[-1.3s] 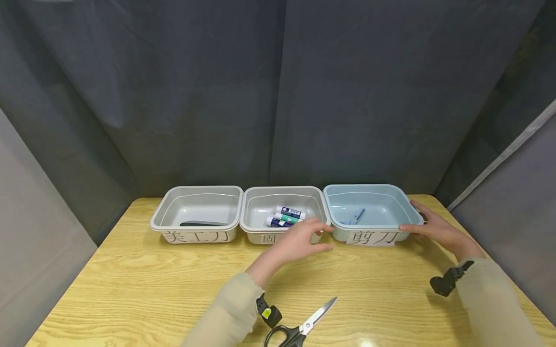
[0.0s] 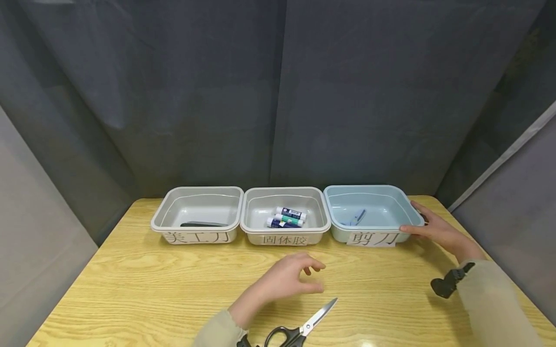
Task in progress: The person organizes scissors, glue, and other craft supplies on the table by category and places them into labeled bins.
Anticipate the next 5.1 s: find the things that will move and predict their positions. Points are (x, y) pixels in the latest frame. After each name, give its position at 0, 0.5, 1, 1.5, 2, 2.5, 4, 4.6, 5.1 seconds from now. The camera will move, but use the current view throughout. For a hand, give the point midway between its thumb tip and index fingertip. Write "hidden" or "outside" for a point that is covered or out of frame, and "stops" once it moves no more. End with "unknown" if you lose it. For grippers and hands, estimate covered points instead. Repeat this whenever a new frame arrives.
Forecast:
black-handled scissors: (303, 331) (303, 331) (303, 331) (303, 331) (304, 329) (306, 318) (321, 281) (328, 264) (337, 253)
left hand: (331, 275) (330, 291) (324, 308) (316, 324) (312, 327) (311, 315) (333, 280) (341, 262) (350, 249)

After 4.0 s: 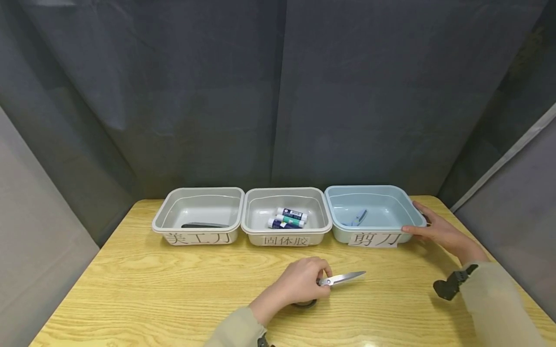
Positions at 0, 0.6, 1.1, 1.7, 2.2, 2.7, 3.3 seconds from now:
black-handled scissors: (322, 282) (329, 265) (339, 253) (345, 231) (347, 221) (348, 214) (350, 212)
left hand: (335, 281) (342, 263) (351, 250) (355, 230) (357, 220) (359, 213) (360, 211)

